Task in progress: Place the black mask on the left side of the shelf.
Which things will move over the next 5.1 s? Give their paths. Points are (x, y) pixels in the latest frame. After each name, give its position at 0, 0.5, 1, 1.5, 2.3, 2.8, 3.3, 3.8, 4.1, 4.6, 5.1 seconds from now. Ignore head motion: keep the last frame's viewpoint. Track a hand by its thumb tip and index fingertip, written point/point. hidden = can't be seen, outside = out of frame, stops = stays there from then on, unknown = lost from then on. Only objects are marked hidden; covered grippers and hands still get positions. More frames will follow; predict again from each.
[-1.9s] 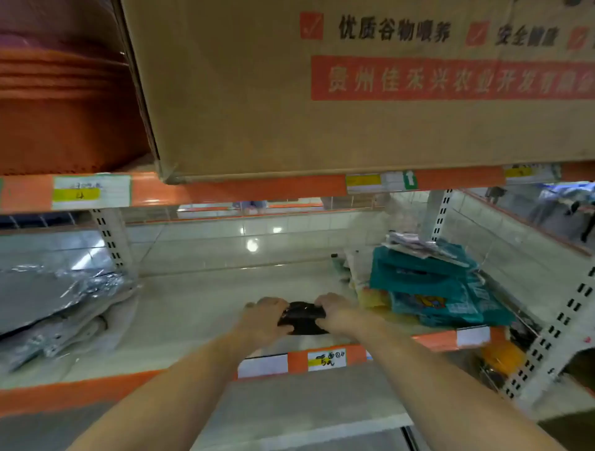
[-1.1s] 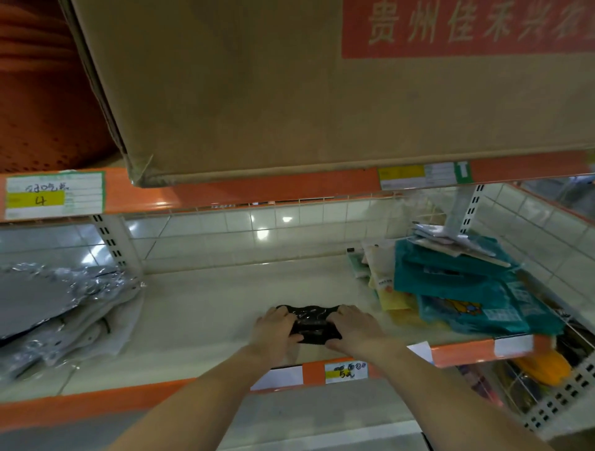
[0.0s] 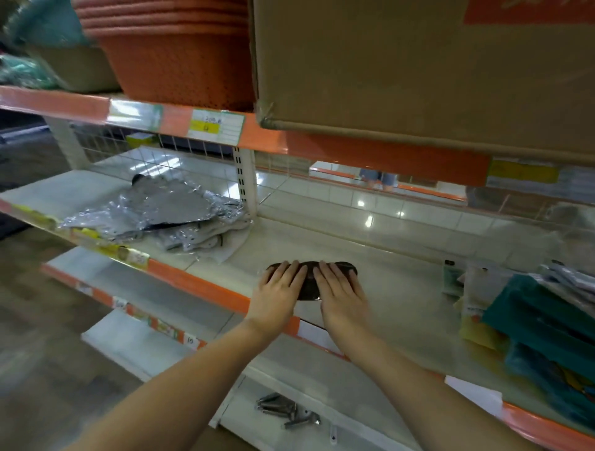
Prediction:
black mask in clear wrapper: (311, 280) (173, 251) (19, 240) outside outside (35, 185) (56, 184) (70, 177) (75, 175) (79, 173) (80, 174)
left hand: (287, 297)/(299, 274) (146, 262)/(155, 242) (9, 257)/(4, 237) outside outside (27, 183)/(31, 170) (45, 185)/(55, 180) (63, 180)/(75, 179) (66, 177)/(74, 184) (69, 178)/(79, 174) (65, 183)/(76, 190)
right hand: (325, 298)/(321, 275) (187, 272)/(185, 242) (36, 242)/(32, 225) outside outside/(5, 180) (42, 201)/(45, 189) (61, 187)/(67, 181) (60, 182)/(73, 182) (65, 180)/(79, 181) (68, 181)/(83, 179) (73, 187)/(82, 184)

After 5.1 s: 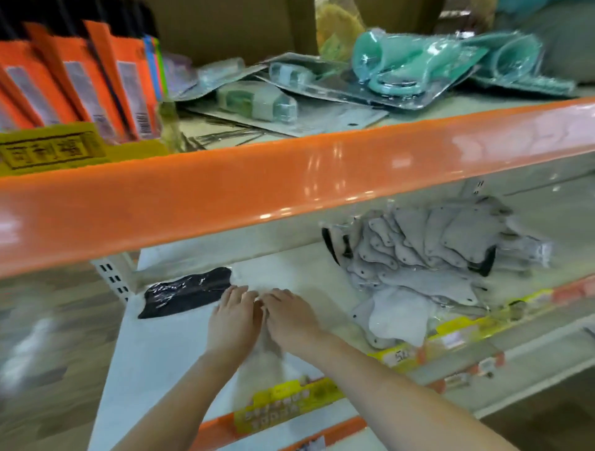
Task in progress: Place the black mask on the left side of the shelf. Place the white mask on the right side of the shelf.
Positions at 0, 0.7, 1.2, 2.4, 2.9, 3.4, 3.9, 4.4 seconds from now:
black mask in clear wrapper: hidden hidden (374, 267) (340, 265) (284, 302) (256, 308) (200, 311) (196, 298)
left hand: (257, 309)/(254, 312) (384, 281)/(381, 268) (396, 296)/(392, 287) (334, 293)/(337, 293) (246, 287)/(286, 301) (217, 332)/(217, 314) (141, 321)/(143, 286) (197, 321)/(189, 303)
right hand: (270, 305)/(261, 294) (392, 298)/(392, 265) (398, 285)/(398, 273) (354, 302)/(342, 298) (307, 292)/(309, 291) (250, 323)/(248, 323) (248, 300)/(251, 304) (244, 292)/(241, 289)

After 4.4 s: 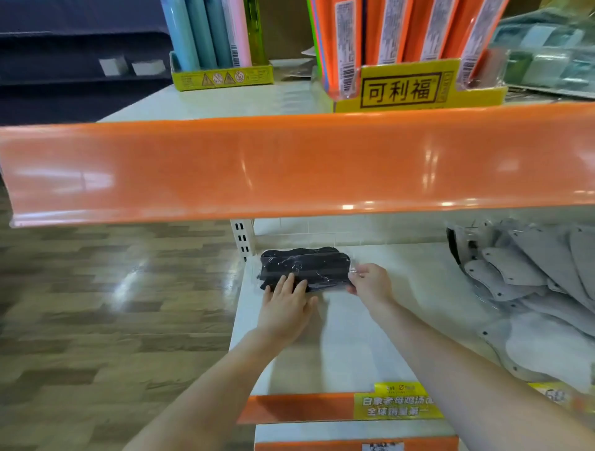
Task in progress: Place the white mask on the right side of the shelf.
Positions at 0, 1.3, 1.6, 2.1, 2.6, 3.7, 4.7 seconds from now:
black mask in clear wrapper: (591, 263) (591, 263) (591, 263) (591, 263) (578, 270) (487, 333) (314, 270)
left hand: (311, 294)/(302, 275) (361, 284)/(365, 273) (443, 291)/(450, 275) (555, 299)/(561, 284) (549, 327)/(548, 305) (496, 303)/(490, 304) (289, 292)/(313, 265)
right hand: (353, 276)/(350, 273) (383, 304)/(377, 284) (476, 297)/(460, 288) (564, 304)/(587, 281) outside/(593, 292) (539, 309)/(535, 319) (356, 301)/(345, 280)

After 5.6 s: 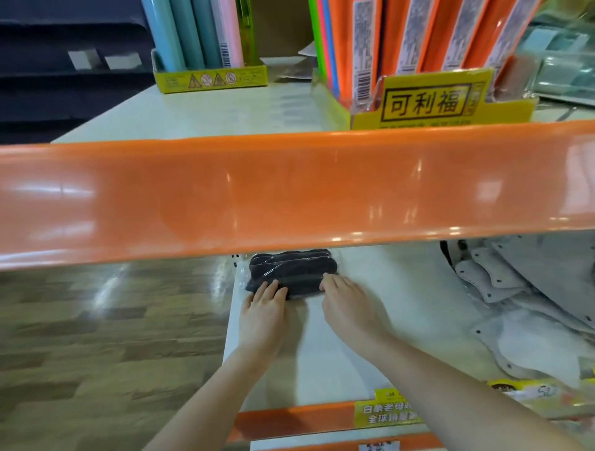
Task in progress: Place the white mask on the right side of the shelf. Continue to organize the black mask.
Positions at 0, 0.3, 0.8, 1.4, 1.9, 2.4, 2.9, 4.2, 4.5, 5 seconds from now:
black mask in clear wrapper: outside outside outside outside outside outside outside (391, 299) (327, 283) (302, 290)
left hand: (278, 297)/(285, 276) (281, 296)/(282, 292) (357, 295)/(360, 275) (491, 286)/(484, 270) (591, 317)/(569, 310) outside/(567, 311) outside/(584, 290) (357, 329)/(364, 306) (299, 297)/(314, 276) (271, 320)/(281, 289)
right hand: (333, 302)/(325, 290) (326, 296)/(320, 285) (391, 285)/(380, 269) (515, 299)/(499, 285) (586, 322)/outside outside outside (395, 296)/(404, 287) (359, 306)/(353, 286) (341, 327)/(322, 306)

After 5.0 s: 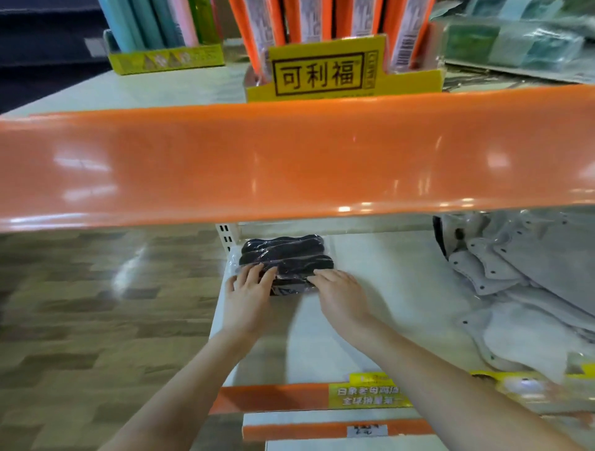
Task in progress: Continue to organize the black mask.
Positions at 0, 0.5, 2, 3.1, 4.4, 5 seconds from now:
black mask in clear wrapper: (553, 265) (553, 265) (553, 265) (549, 274) (473, 284) (364, 315)
left hand: (259, 303)/(270, 273) (254, 287)/(269, 259) (419, 286)/(416, 270) (528, 317)/(517, 308) (433, 274)/(412, 263) (338, 304)/(346, 304)
right hand: (328, 312)/(310, 292) (315, 278)/(311, 256) (439, 298)/(429, 279) (589, 302)/(561, 291) (489, 289)/(474, 280) (411, 322)/(391, 300)

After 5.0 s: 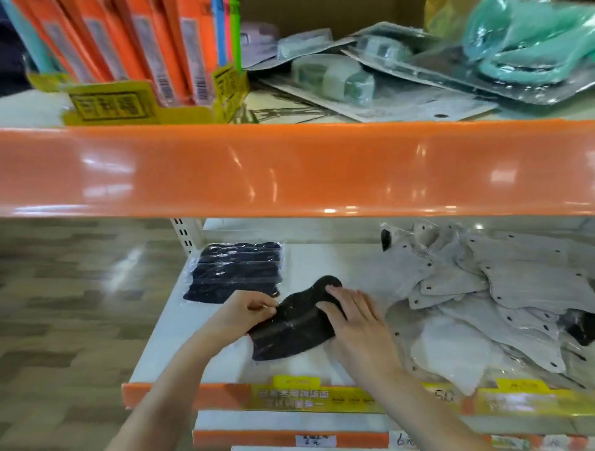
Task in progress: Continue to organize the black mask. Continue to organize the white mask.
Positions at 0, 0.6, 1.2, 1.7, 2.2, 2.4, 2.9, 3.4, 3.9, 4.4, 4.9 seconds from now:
black mask in clear wrapper: (297, 321) (233, 282) (232, 285) (230, 283) (229, 294) stops
black mask in clear wrapper: (395, 274) (395, 274) (395, 274) (395, 274) (395, 274) (395, 274) (386, 283) (374, 294) (322, 289) (262, 290) (232, 301)
left hand: (274, 310)/(281, 309) (209, 277)/(216, 268) (233, 303)/(227, 296) (224, 301)/(220, 290) (277, 310)/(287, 304) (314, 320)/(326, 312) (340, 327)/(349, 299) (345, 280)/(355, 279) (281, 289)/(289, 284) (223, 287)/(229, 281) (225, 339)/(224, 315)
right hand: (339, 330)/(325, 308) (278, 318)/(266, 294) (243, 322)/(253, 302) (240, 299)/(254, 281) (309, 294)/(309, 277) (346, 300)/(369, 274) (387, 306)/(377, 294) (393, 279)/(398, 270) (377, 284)/(373, 275) (316, 308)/(295, 292) (262, 344)/(248, 312)

